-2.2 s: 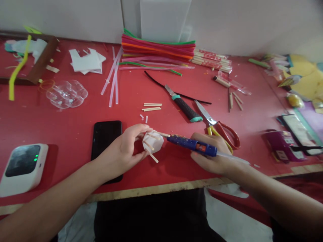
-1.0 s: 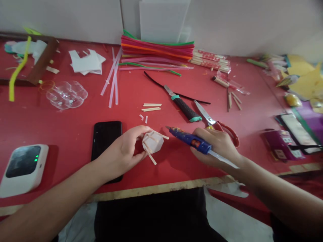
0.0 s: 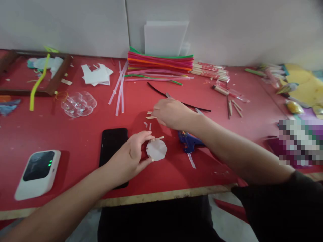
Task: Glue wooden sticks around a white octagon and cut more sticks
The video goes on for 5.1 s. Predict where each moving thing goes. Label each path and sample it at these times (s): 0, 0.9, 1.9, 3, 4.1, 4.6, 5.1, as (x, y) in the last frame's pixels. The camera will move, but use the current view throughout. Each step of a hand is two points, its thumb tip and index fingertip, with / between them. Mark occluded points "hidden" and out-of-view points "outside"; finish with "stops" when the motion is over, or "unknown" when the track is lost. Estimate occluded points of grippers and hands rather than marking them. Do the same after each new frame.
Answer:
short wooden stick: (154, 117) (191, 123) (167, 140) (166, 141) stops
left hand: (151, 156)/(151, 133) (158, 166)/(156, 138) (154, 161)/(155, 139) stops
right hand: (159, 117)/(157, 118) (189, 124)/(187, 114) (171, 138)/(169, 134) (169, 140)/(168, 139) (168, 142)/(167, 143) (167, 141)/(164, 142) (167, 142)/(163, 141)

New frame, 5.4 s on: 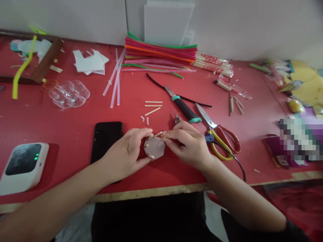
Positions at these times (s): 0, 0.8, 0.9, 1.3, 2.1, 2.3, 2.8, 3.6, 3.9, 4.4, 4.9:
white octagon with glued sticks: (154, 147) (154, 147) (154, 148) (154, 148) (154, 148) (155, 147) (154, 148) (153, 137) (152, 135) (155, 125) (153, 126)
blue hot glue gun: (181, 131) (181, 131) (181, 131) (181, 131) (181, 131) (181, 131) (185, 135) (189, 117) (189, 116) (196, 110) (192, 110)
short wooden stick: (163, 136) (164, 137) (164, 137) (165, 138) (165, 137) (165, 137) (164, 138) (164, 127) (164, 125) (169, 122) (163, 117)
left hand: (150, 155)/(153, 135) (151, 156)/(152, 134) (151, 155)/(153, 134) (151, 155)/(153, 134) (151, 156)/(153, 134) (150, 155)/(153, 134) (152, 158)/(153, 131) (149, 149)/(136, 120) (146, 146)/(135, 116) (153, 143)/(143, 114) (158, 141)/(151, 113)
right hand: (165, 137)/(163, 137) (168, 140)/(166, 141) (169, 139)/(167, 143) (170, 138)/(168, 145) (175, 141)/(167, 141) (180, 137)/(175, 132) (200, 142)/(187, 129) (170, 134)/(173, 125) (167, 133)/(172, 123) (169, 124)/(176, 119) (167, 124)/(173, 118)

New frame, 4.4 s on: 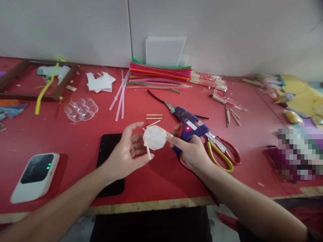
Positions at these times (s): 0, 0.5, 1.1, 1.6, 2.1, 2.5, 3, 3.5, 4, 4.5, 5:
white octagon with glued sticks: (155, 137) (153, 138) (148, 139) (141, 134) (143, 135) stops
blue hot glue gun: (190, 124) (187, 124) (183, 125) (196, 143) (193, 150) (191, 156) (190, 156) stops
short wooden stick: (167, 134) (162, 130) (164, 130) (154, 121) (159, 131) (159, 133) (161, 133) stops
left hand: (153, 154)/(144, 127) (158, 152)/(151, 127) (155, 156)/(150, 125) (151, 141)/(139, 122) (151, 145)/(139, 121) (151, 146)/(142, 123) stops
right hand: (167, 137)/(174, 131) (166, 136)/(171, 131) (167, 138)/(169, 134) (181, 151)/(181, 152) unknown

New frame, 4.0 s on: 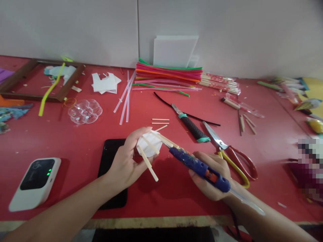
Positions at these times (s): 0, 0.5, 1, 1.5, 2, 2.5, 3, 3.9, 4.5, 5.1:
white octagon with glued sticks: (149, 144) (149, 144) (149, 144) (146, 140) (133, 132) (140, 137) (146, 141) (155, 152) stops
blue hot glue gun: (200, 168) (200, 169) (199, 169) (195, 160) (180, 153) (174, 156) stops
short wooden stick: (170, 141) (170, 142) (170, 142) (163, 135) (138, 114) (149, 122) (160, 135) (175, 147) stops
short wooden stick: (161, 128) (161, 128) (161, 128) (161, 128) (161, 128) (160, 129) (171, 127) (181, 153) (179, 154) (179, 156)
left hand: (154, 155)/(148, 130) (155, 155)/(148, 129) (155, 155)/(149, 129) (154, 151)/(145, 127) (146, 141)/(132, 120) (151, 148)/(139, 124) (154, 154)/(143, 127) (159, 163)/(158, 137) (159, 164)/(156, 136) (159, 163)/(155, 135)
right hand: (194, 172)/(196, 171) (194, 172)/(197, 172) (194, 173)/(197, 173) (194, 165)/(196, 165) (192, 163)/(186, 147) (167, 131)/(166, 135) (175, 130)/(169, 125) (181, 156)/(184, 152) (178, 154)/(180, 153) (178, 156)/(179, 155)

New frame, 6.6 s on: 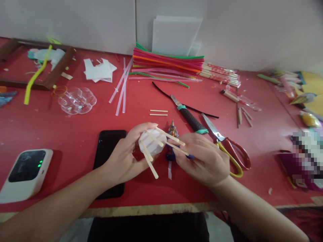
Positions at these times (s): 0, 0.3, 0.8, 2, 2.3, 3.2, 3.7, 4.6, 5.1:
white octagon with glued sticks: (152, 143) (153, 142) (152, 142) (150, 138) (149, 137) (153, 145) (147, 131) (149, 129) (142, 125)
blue hot glue gun: (172, 147) (172, 147) (172, 147) (172, 147) (172, 147) (172, 147) (175, 146) (203, 128) (213, 134)
short wooden stick: (175, 140) (175, 139) (175, 139) (168, 128) (165, 123) (172, 134) (155, 114) (145, 115) (138, 106)
short wooden stick: (178, 149) (177, 148) (177, 148) (173, 140) (171, 135) (175, 146) (163, 124) (155, 116) (149, 112)
left hand: (157, 155)/(154, 127) (157, 154)/(154, 127) (157, 155)/(154, 127) (157, 153)/(152, 125) (158, 151)/(149, 124) (158, 159)/(155, 129) (155, 147)/(145, 116) (155, 144)/(149, 115) (152, 139)/(139, 112)
right hand: (176, 148)/(176, 153) (176, 148)/(175, 153) (175, 148)/(173, 153) (172, 150)/(181, 137) (174, 146)/(176, 141) (180, 149)/(179, 150) (186, 148)/(179, 134) (192, 137)/(190, 130) (195, 144)/(189, 146)

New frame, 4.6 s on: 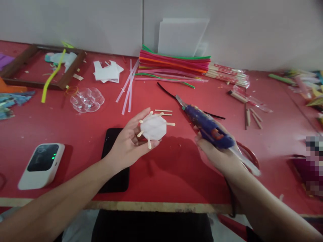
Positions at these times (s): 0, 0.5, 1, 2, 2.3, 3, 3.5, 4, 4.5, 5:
white octagon with glued sticks: (153, 127) (147, 123) (147, 125) (149, 126) (149, 126) (149, 126) (140, 120) (140, 121) (143, 122) (153, 132)
blue hot glue gun: (208, 128) (218, 134) (201, 153) (197, 152) (197, 152) (196, 152) (178, 139) stops
short wooden stick: (150, 114) (143, 105) (153, 115) (161, 119) (162, 121) (164, 122) hidden hidden hidden (157, 113)
short wooden stick: (159, 115) (154, 111) (166, 121) (172, 126) (173, 128) (174, 129) (156, 115) (153, 113) (157, 115) (168, 118)
short wooden stick: (164, 114) (164, 114) (164, 114) (164, 114) (164, 114) (164, 114) (164, 114) (163, 114) (166, 97) (189, 109)
left hand: (160, 142)/(154, 114) (156, 137)/(144, 111) (157, 139)/(143, 114) (156, 142)/(147, 116) (156, 142)/(146, 115) (153, 141)/(147, 114) (152, 133)/(135, 109) (153, 133)/(136, 109) (154, 134)/(138, 110) (160, 145)/(150, 120)
right hand: (196, 137)/(195, 130) (199, 144)/(194, 146) (191, 158)/(188, 155) (191, 159)/(191, 158) unknown

